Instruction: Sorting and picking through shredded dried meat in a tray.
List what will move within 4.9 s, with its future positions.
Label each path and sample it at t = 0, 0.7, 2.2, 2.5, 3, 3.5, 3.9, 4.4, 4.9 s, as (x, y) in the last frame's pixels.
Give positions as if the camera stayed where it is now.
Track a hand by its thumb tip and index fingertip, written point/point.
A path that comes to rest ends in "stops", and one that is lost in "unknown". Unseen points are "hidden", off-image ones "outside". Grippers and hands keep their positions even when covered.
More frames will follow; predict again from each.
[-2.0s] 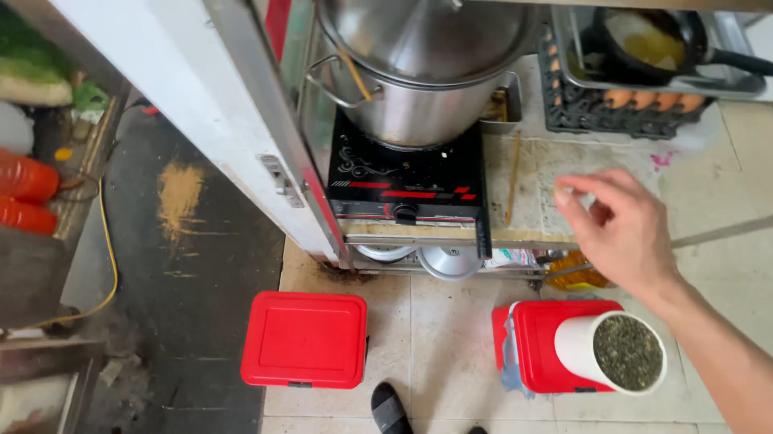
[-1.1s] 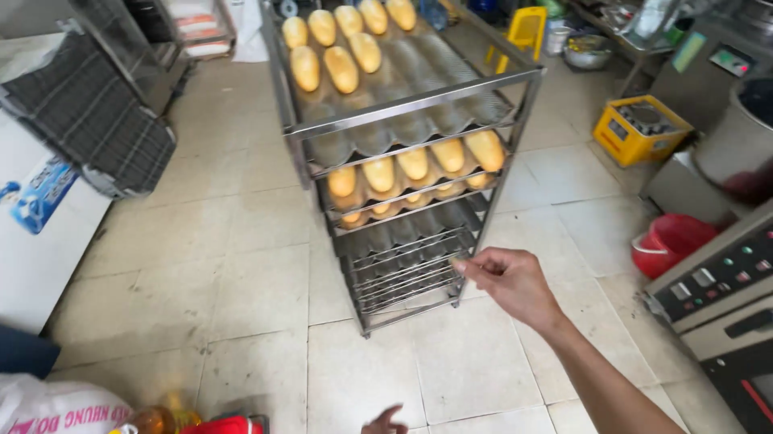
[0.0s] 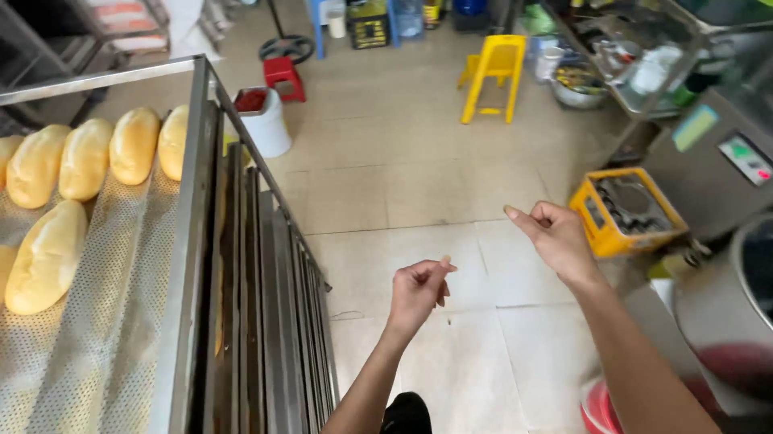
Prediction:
left hand: (447, 263)/(454, 272) (409, 134)/(388, 112) (406, 74)/(392, 55) (423, 100)/(429, 92) (457, 141)/(463, 144) (456, 104)/(471, 109) (467, 140)/(480, 148) (458, 205)/(461, 212) (457, 212)/(459, 218)
right hand: (512, 212)/(527, 232) (533, 309)/(531, 305) outside (485, 308)/(488, 305) (491, 209)/(496, 209) (552, 139)/(557, 138) (515, 226)/(526, 207) (493, 288)/(492, 283) (486, 285)/(484, 291)

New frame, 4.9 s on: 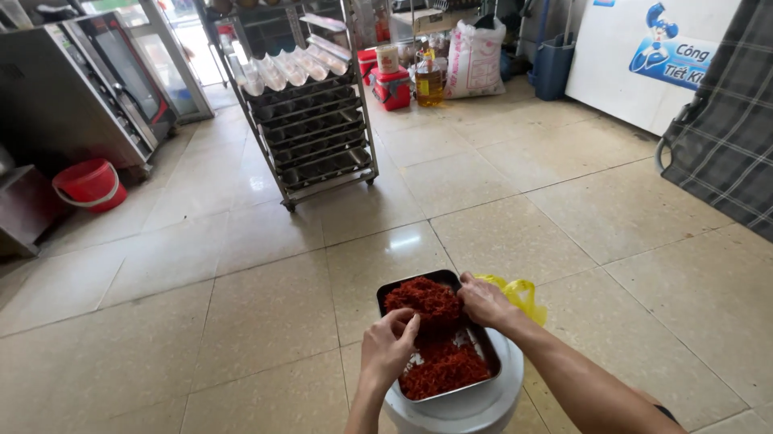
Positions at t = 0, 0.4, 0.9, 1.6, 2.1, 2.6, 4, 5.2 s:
clump of red shredded dried meat: hidden hidden (396, 205) (355, 212) (331, 233) (297, 243) (216, 329) outside
left hand: (417, 321)/(412, 316) (398, 227)/(391, 220) (389, 222)/(388, 204) (343, 186)/(377, 203) (323, 215)/(346, 220) (294, 218)/(324, 234) (212, 337)/(228, 334) outside
right hand: (468, 299)/(469, 302) (449, 210)/(448, 206) (405, 203)/(404, 189) (362, 224)/(356, 202) (343, 239)/(343, 228) (342, 241)/(340, 241) (233, 339)/(237, 332) outside

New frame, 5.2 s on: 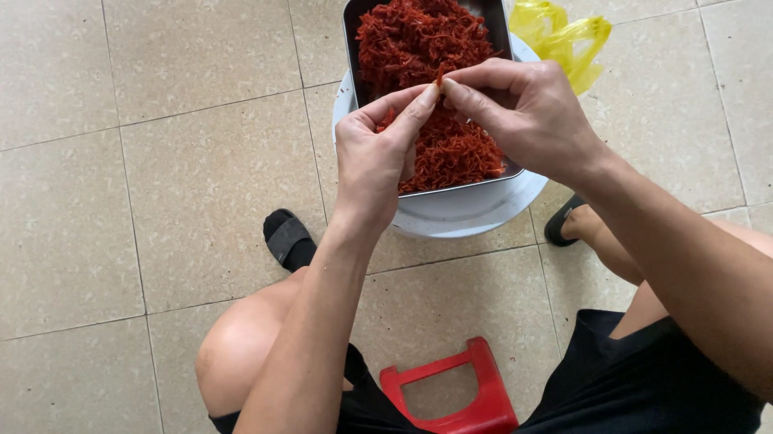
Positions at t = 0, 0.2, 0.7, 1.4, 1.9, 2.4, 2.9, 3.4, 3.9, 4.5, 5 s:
clump of red shredded dried meat: (440, 87) (452, 116) (469, 170) (500, 240) (551, 292) (597, 331) (594, 330) (593, 333) (591, 328) (591, 331) (608, 350)
left hand: (428, 98)/(436, 92) (446, 130)/(450, 123) (464, 188)/(465, 169) (499, 249)/(498, 233) (538, 305)/(549, 290) (589, 345)/(590, 328) (584, 337)/(594, 329) (586, 344)/(588, 332) (581, 339)/(589, 329) (584, 333)/(586, 320) (598, 360)/(601, 344)
right hand: (451, 96)/(441, 89) (461, 130)/(455, 115) (479, 183)/(474, 175) (520, 265)/(520, 248) (555, 309)/(547, 296) (599, 344)/(594, 333) (600, 345)/(596, 334) (601, 346)/(595, 331) (606, 335)/(606, 325) (602, 338)/(609, 334) (614, 342)/(615, 336)

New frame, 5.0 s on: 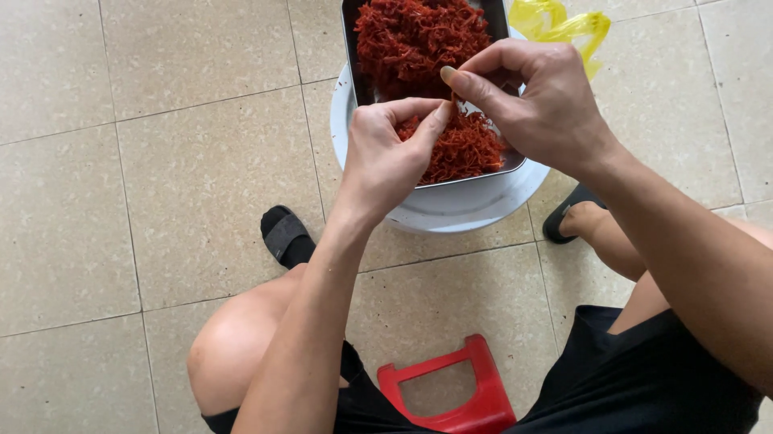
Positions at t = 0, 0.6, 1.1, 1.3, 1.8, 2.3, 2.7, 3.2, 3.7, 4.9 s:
clump of red shredded dried meat: (454, 101) (448, 104) (424, 86) (425, 165) (375, 289) (406, 250) (480, 111) (460, 102) (468, 101) (458, 92)
left hand: (443, 114)/(450, 103) (439, 112)/(443, 103) (420, 83)/(415, 81) (421, 177)/(419, 183) (348, 256)/(381, 257) (396, 248)/(411, 235) (479, 116)/(467, 103) (456, 107)/(455, 102) (458, 108)/(465, 101) (432, 88)/(435, 93)
right hand: (453, 85)/(458, 86) (447, 90)/(453, 88) (471, 53)/(476, 63) (436, 153)/(436, 151) (377, 313)/(371, 297) (413, 249)/(414, 246) (489, 100)/(491, 94) (464, 100)/(473, 95) (482, 93)/(476, 101) (490, 87)/(492, 98)

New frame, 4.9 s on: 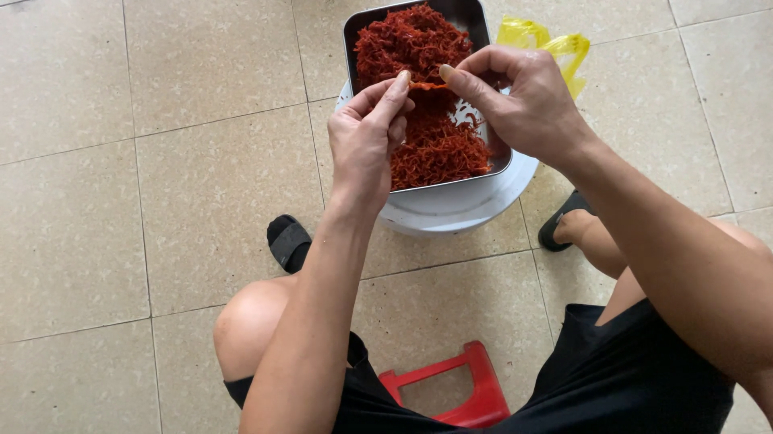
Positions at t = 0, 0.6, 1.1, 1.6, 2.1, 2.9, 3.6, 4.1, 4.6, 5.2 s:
clump of red shredded dried meat: (424, 87) (431, 85) (435, 84) (435, 88) (436, 86) (425, 79) (401, 161) (403, 160) (407, 156) (417, 116)
left hand: (402, 84)/(406, 89) (418, 84)/(422, 86) (426, 94)/(431, 85) (430, 96)/(429, 82) (426, 97)/(430, 85) (406, 83)/(413, 81) (397, 169)/(390, 181) (393, 141)/(406, 131) (397, 147)/(403, 119) (410, 103)/(409, 89)
right hand: (448, 81)/(453, 92) (446, 88)/(441, 85) (444, 89)/(444, 93) (444, 97)/(446, 95) (446, 91)/(445, 81) (453, 73)/(448, 70) (417, 162)/(418, 160) (413, 154)/(417, 158) (417, 145)/(424, 149) (418, 108)/(424, 107)

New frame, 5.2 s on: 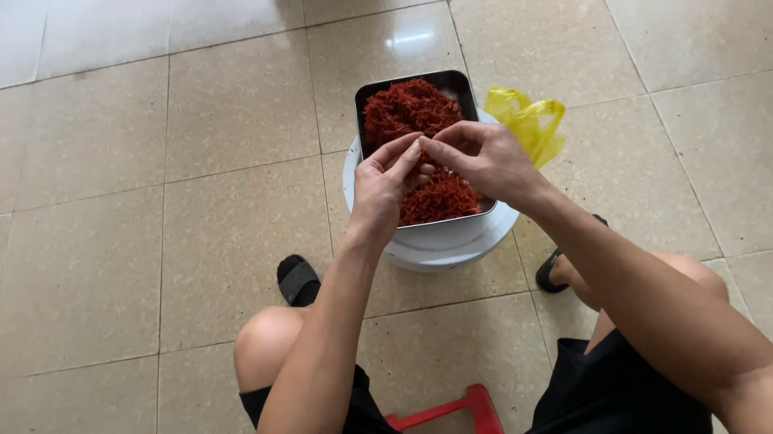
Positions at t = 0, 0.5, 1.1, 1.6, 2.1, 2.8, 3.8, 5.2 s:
left hand: (416, 146)/(416, 136) (421, 145)/(428, 132) (419, 151)/(434, 131) (416, 136)/(435, 142) (411, 130)/(438, 140) (429, 140)/(439, 142) (410, 137)/(425, 132) (426, 152)/(436, 153)
right hand: (422, 149)/(427, 150) (438, 139)/(440, 152) (435, 143)/(430, 143) (434, 142)/(432, 142) (442, 136)/(442, 135) (447, 132)/(451, 139) (450, 128)/(439, 145) (449, 142)/(441, 123)

